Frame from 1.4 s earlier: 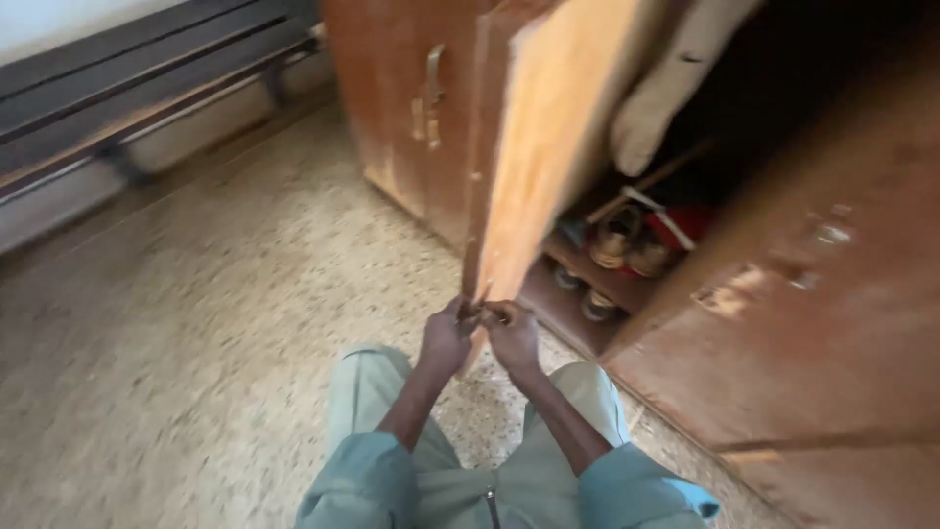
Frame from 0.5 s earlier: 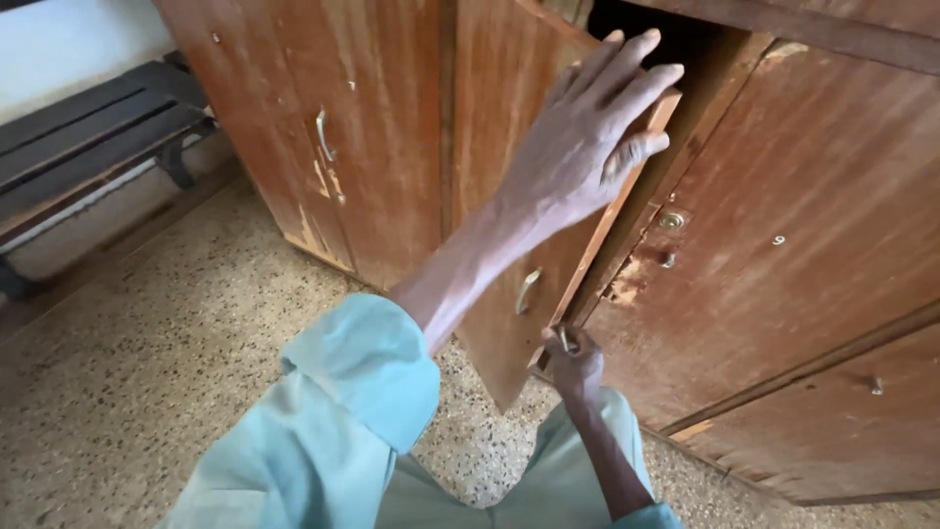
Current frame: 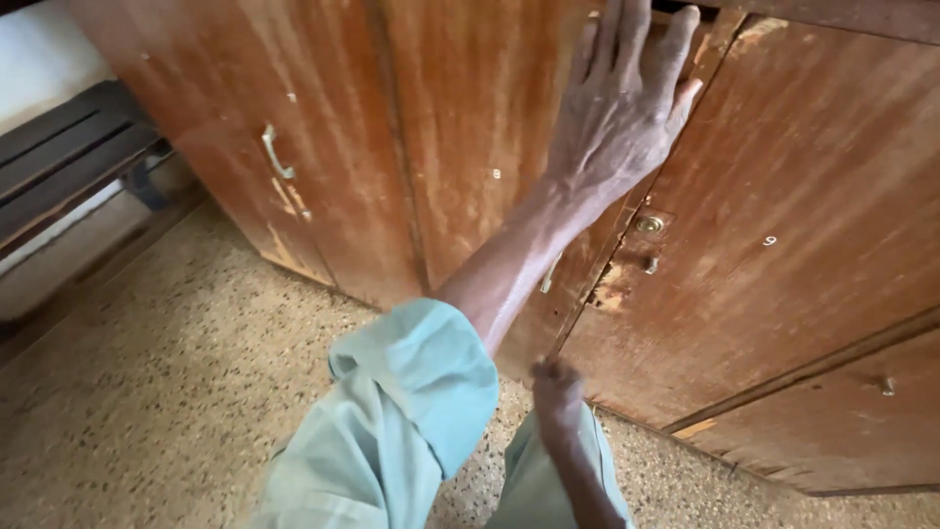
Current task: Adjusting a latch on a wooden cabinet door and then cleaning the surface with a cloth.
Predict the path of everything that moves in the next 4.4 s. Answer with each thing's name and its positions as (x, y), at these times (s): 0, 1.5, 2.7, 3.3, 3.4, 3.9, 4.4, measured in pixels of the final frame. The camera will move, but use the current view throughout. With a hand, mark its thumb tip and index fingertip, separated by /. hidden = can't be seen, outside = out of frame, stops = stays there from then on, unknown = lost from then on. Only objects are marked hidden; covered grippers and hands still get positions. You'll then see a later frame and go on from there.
wooden cabinet door: (499, 169) (464, 209) hidden hidden (514, 183) (379, 220) (352, 229)
small metal wrench: hidden (518, 396) (578, 334) (576, 337) (580, 350) (447, 400) (408, 423)
left hand: (699, 79)/(690, 8) (603, 139)/(561, 86) unknown
right hand: (541, 371)/(540, 385) (520, 380)/(517, 388) (562, 330)/(567, 311) (562, 333)/(561, 323) (561, 346)/(557, 338) (429, 395)/(426, 395) (397, 391)/(389, 396)

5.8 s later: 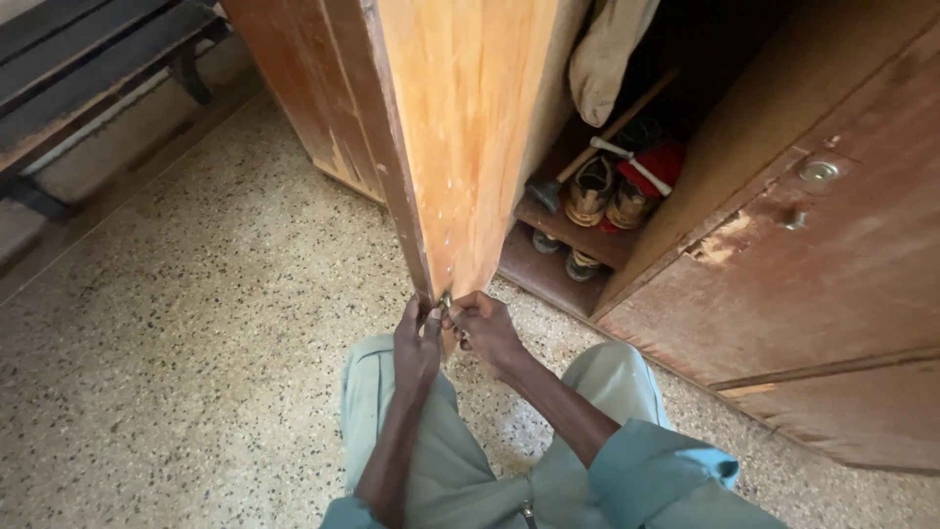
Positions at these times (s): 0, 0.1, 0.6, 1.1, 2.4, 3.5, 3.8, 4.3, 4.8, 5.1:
wooden cabinet door: (455, 147) (455, 147) (451, 153) (455, 149) (461, 154) (465, 164) (467, 166) (453, 169) (461, 162) (461, 162)
small metal wrench: (452, 312) (450, 308) (445, 300) (453, 303) (464, 326) (458, 315) (461, 330) (445, 316) (446, 308) (454, 322)
left hand: (437, 309)/(432, 292) (435, 309)/(430, 291) (433, 309)/(423, 289) (444, 312)/(431, 294) (456, 311)/(436, 307) (450, 312)/(440, 305) (448, 317)/(437, 300) (438, 313)/(431, 294) stops
right hand: (450, 311)/(450, 311) (445, 311)/(448, 309) (450, 302)/(449, 298) (456, 294)/(465, 282) (455, 325)/(466, 306) (455, 316)/(456, 310) (461, 316)/(459, 316) (447, 313)/(448, 314) stops

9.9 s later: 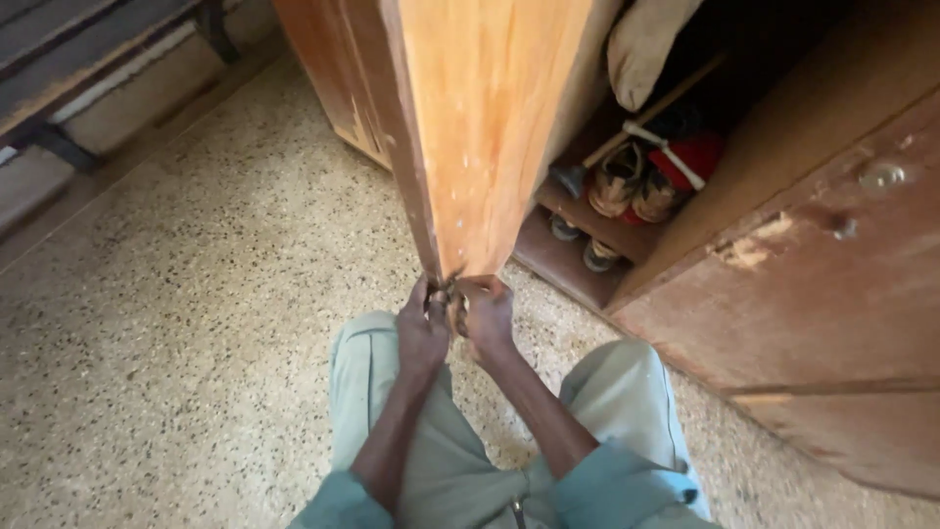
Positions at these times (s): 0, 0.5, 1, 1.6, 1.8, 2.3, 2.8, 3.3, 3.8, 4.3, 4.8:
small metal wrench: (463, 301) (460, 307) (461, 306) (454, 291) (460, 298) (460, 305) (460, 298) (459, 309) (466, 292) (471, 292) (484, 336)
right hand: (456, 286)/(461, 288) (450, 291)/(452, 298) (453, 288)/(453, 298) (457, 299)/(465, 293) (453, 292)/(459, 287) (451, 291)/(450, 298) (449, 294)/(455, 293) (456, 288)/(455, 296) (453, 291)/(455, 293) (465, 298)/(466, 285) (482, 302)/(469, 308)

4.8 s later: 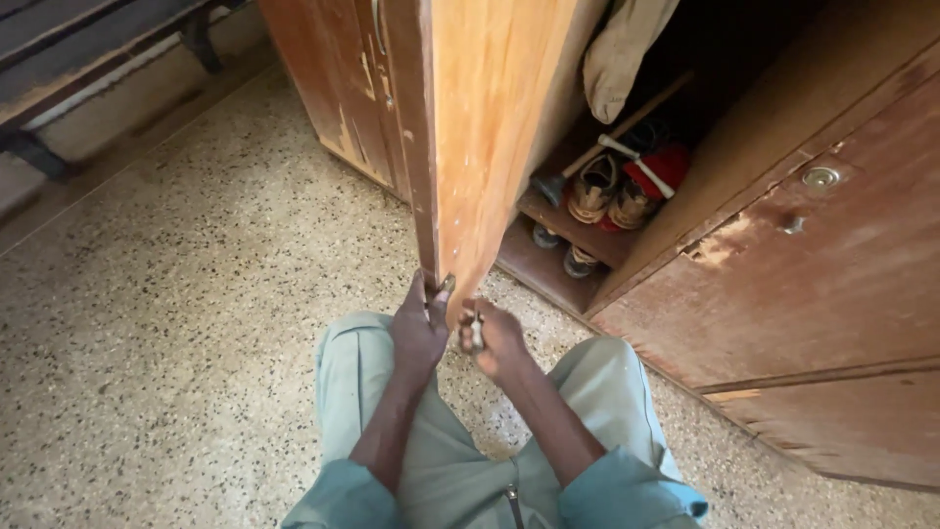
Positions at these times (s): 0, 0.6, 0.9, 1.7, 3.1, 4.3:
small metal wrench: (476, 331) (460, 305) (464, 307) (454, 292) (449, 284) (471, 298)
left hand: (442, 290)/(432, 272) (448, 291)/(438, 283) (443, 292)/(439, 280) (440, 290)/(431, 274) (436, 288)/(431, 272) (462, 304)/(454, 294)
right hand: (474, 298)/(461, 304) (461, 296)/(456, 295) (460, 293)/(456, 295) (450, 291)/(452, 296) (447, 305)/(452, 299) (468, 287)/(473, 299)

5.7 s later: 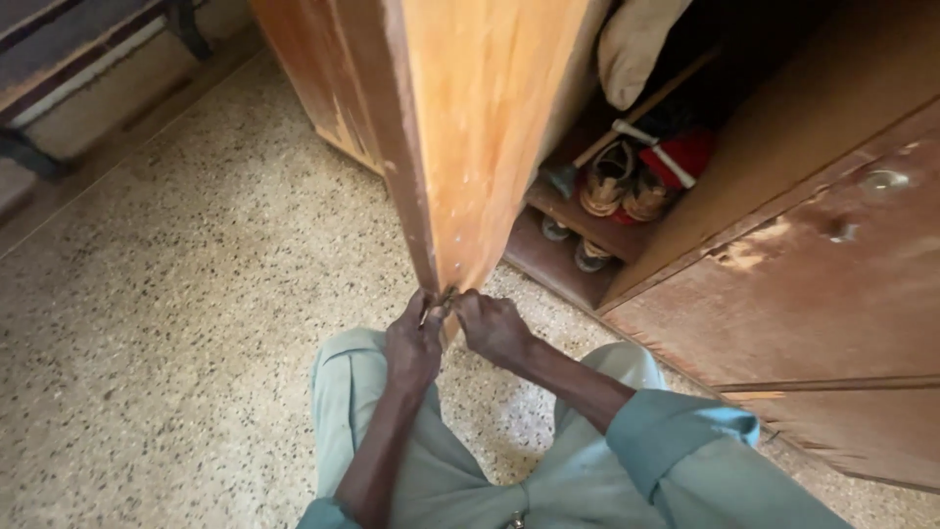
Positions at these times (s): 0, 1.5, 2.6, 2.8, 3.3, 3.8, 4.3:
wooden cabinet door: (473, 147) (489, 153) (454, 135) (445, 131) (455, 128) (441, 136) (431, 141)
small metal wrench: (451, 298) (471, 306) (471, 309) (463, 317) (459, 311) (466, 316) (455, 305)

